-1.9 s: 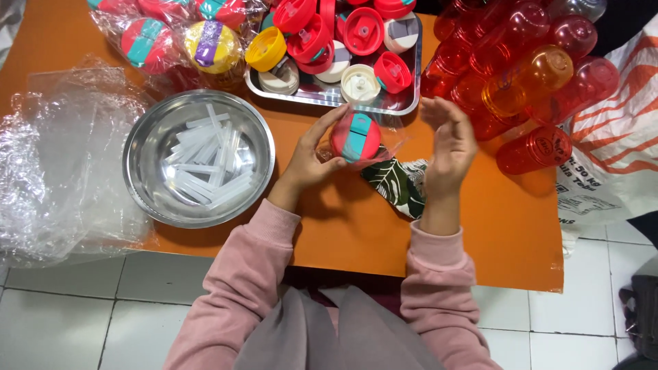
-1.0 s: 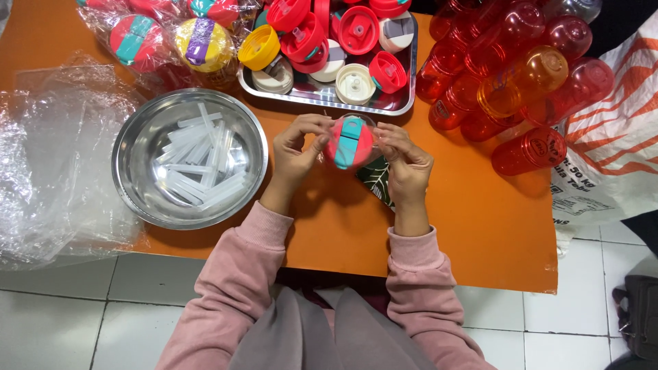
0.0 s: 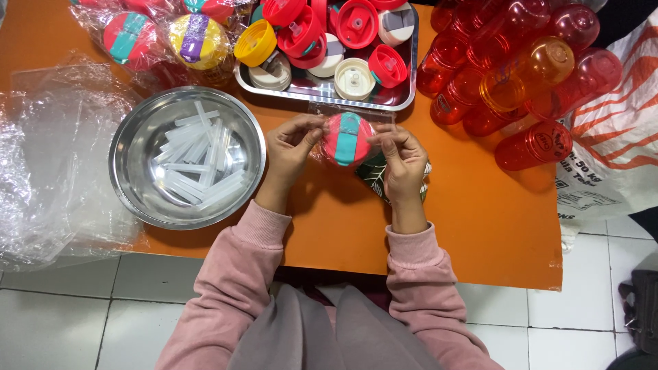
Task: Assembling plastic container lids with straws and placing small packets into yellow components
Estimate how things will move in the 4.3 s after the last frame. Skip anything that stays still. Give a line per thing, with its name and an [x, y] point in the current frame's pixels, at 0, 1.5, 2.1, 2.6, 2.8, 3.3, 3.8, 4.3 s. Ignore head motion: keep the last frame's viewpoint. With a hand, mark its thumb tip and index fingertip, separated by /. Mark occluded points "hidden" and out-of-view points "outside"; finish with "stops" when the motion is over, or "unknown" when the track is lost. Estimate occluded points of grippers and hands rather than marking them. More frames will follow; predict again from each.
left hand: [324, 130]/[323, 123] [313, 119]/[317, 134] [318, 107]/[317, 122] [309, 102]/[307, 121] [310, 109]/[307, 126] [311, 108]/[305, 129] [316, 108]/[313, 127] [312, 118]/[312, 112]
right hand: [384, 138]/[381, 144] [395, 128]/[387, 135] [388, 121]/[384, 132] [386, 123]/[382, 132] [386, 127]/[382, 136] [384, 129]/[383, 138] [380, 131]/[381, 146] [335, 171]/[374, 130]

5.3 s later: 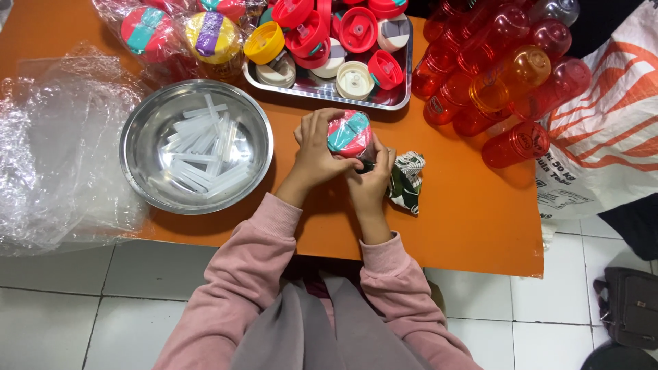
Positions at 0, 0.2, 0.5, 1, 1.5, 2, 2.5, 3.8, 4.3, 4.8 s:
plastic-wrapped bottle with red and teal lid: [350, 137] [350, 138] [348, 136] [339, 134] [329, 138] [170, 94] [13, 19] [96, 22] [104, 19] [109, 24]
left hand: [368, 169]/[343, 112] [366, 176]/[338, 110] [363, 164]/[331, 116] [362, 164]/[318, 112] [348, 162]/[301, 117] [200, 118]/[113, 69] [36, 18]/outside [118, 48]/[42, 10] [116, 44]/[65, 15] [117, 56]/[62, 19]
right hand: [337, 158]/[372, 136] [343, 165]/[373, 140] [336, 180]/[371, 149] [341, 176]/[364, 149] [362, 183]/[375, 161] [279, 120]/[277, 105] [150, 56]/[125, 33] [146, 41]/[136, 22] [145, 44]/[137, 22] [149, 47]/[139, 26]

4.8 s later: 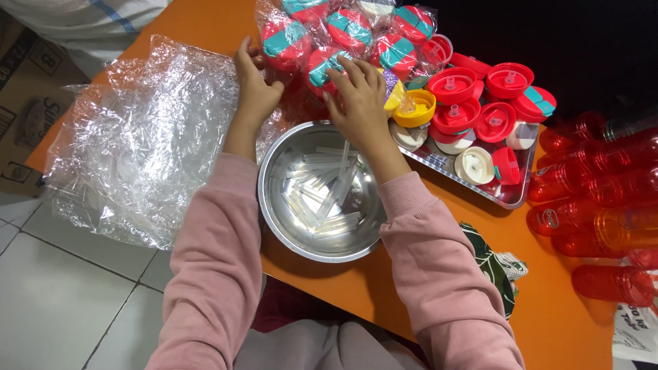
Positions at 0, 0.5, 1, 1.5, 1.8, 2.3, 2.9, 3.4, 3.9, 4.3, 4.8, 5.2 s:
translucent orange bottle: [629, 228] [629, 228] [629, 228] [629, 228] [629, 228] [629, 228] [630, 224] [626, 256] [543, 261] [483, 248] [444, 199] [450, 211]
green and white leaf-print cloth: [493, 267] [493, 267] [493, 267] [493, 267] [493, 267] [493, 267] [493, 267] [493, 267] [493, 267] [493, 267] [463, 273] [483, 254]
left hand: [279, 84]/[250, 39] [241, 68]/[242, 39] [400, 164]/[426, 140] [521, 273]/[532, 261] [546, 272]/[554, 266] [615, 251]/[631, 220] [623, 252]/[627, 215] [603, 271]/[652, 245] [520, 253]/[548, 241] [494, 245]/[491, 233] [434, 199]/[445, 184] [452, 203]/[455, 191]
right hand: [325, 94]/[327, 74] [370, 132]/[370, 112] [454, 221]/[456, 204] [534, 266]/[532, 258] [592, 278]/[589, 270] [616, 262]/outside [602, 260]/[654, 256] [600, 279]/[657, 280] [522, 268]/[597, 265] [485, 259]/[520, 256] [441, 279]/[444, 253] [515, 247]/[527, 243]

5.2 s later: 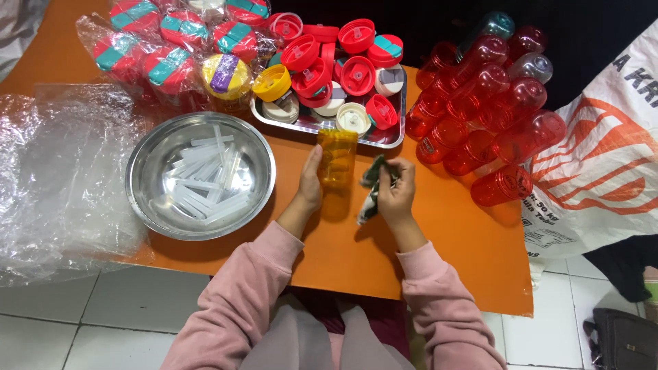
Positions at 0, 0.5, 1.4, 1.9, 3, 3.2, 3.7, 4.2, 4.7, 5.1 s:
green and white leaf-print cloth: [373, 188] [337, 167] [344, 168] [350, 165] [346, 164] [322, 165] [333, 165] [343, 168] [344, 169] [329, 169]
left hand: [322, 148]/[331, 139] [318, 155]/[327, 143] [320, 151]/[334, 144] [326, 149]/[345, 144] [321, 147]/[340, 139] [315, 149]/[328, 138] [307, 145]/[327, 133] [307, 146]/[333, 140] [308, 147]/[339, 140] [308, 145]/[331, 147]
right hand: [383, 169]/[388, 162] [317, 187]/[309, 168] [350, 176]/[348, 145] [358, 171]/[353, 143] [354, 169]/[351, 142] [319, 182]/[314, 160] [330, 176]/[333, 148] [345, 176]/[347, 145] [346, 176]/[348, 145] [328, 179]/[326, 156]

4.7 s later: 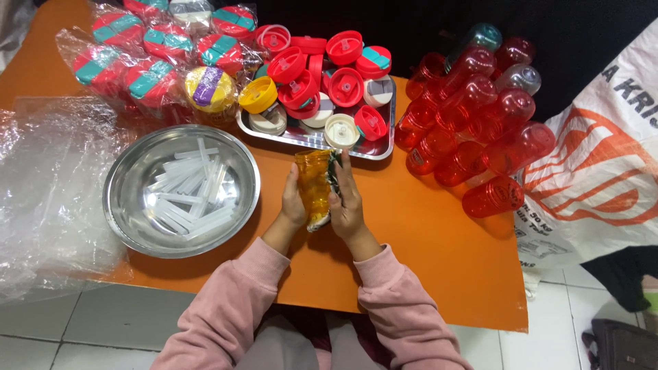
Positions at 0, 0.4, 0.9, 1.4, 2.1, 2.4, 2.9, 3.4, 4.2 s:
translucent orange bottle: [315, 184] [314, 179] [312, 174] [307, 176] [318, 187] [319, 188] [331, 183] [325, 190] [310, 178]
green and white leaf-print cloth: [333, 183] [319, 184] [309, 190] [314, 189] [325, 193] [339, 195] [352, 185] [336, 189] [326, 192]
left hand: [294, 163]/[326, 155] [294, 161]/[317, 163] [296, 164]/[302, 149] [282, 164]/[308, 149] [296, 163]/[325, 151] [297, 160]/[333, 155] [303, 159]/[333, 156] [304, 163]/[330, 167] [288, 157]/[320, 155]
right hand: [332, 193]/[333, 162] [313, 196]/[311, 173] [304, 205]/[298, 186] [310, 203]/[307, 179] [323, 211]/[320, 183] [343, 214]/[341, 175] [361, 196]/[357, 162] [340, 199]/[334, 171] [325, 205]/[329, 173]

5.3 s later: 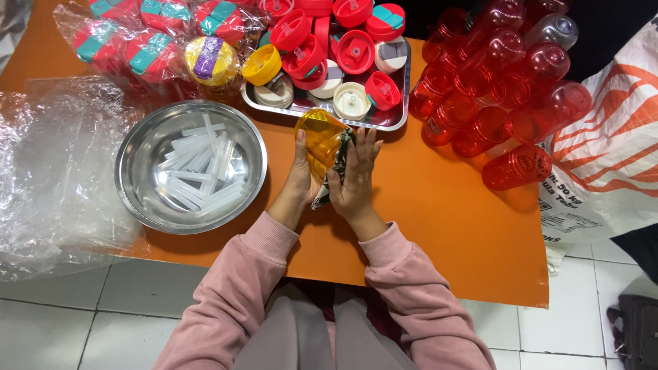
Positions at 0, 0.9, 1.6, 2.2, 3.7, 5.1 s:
translucent orange bottle: [322, 144] [324, 142] [331, 161] [329, 159] [331, 159] [323, 159]
green and white leaf-print cloth: [338, 164] [344, 158] [346, 170] [349, 170] [352, 173] [345, 171]
left hand: [301, 125]/[329, 123] [332, 144]/[315, 121] [319, 145]/[337, 122] [320, 144]/[329, 122] [298, 148]/[315, 127] [297, 143]/[316, 122]
right hand: [329, 168]/[347, 139] [344, 163]/[350, 133] [352, 164]/[345, 142] [352, 161]/[350, 140] [353, 159]/[351, 138] [343, 163]/[346, 139]

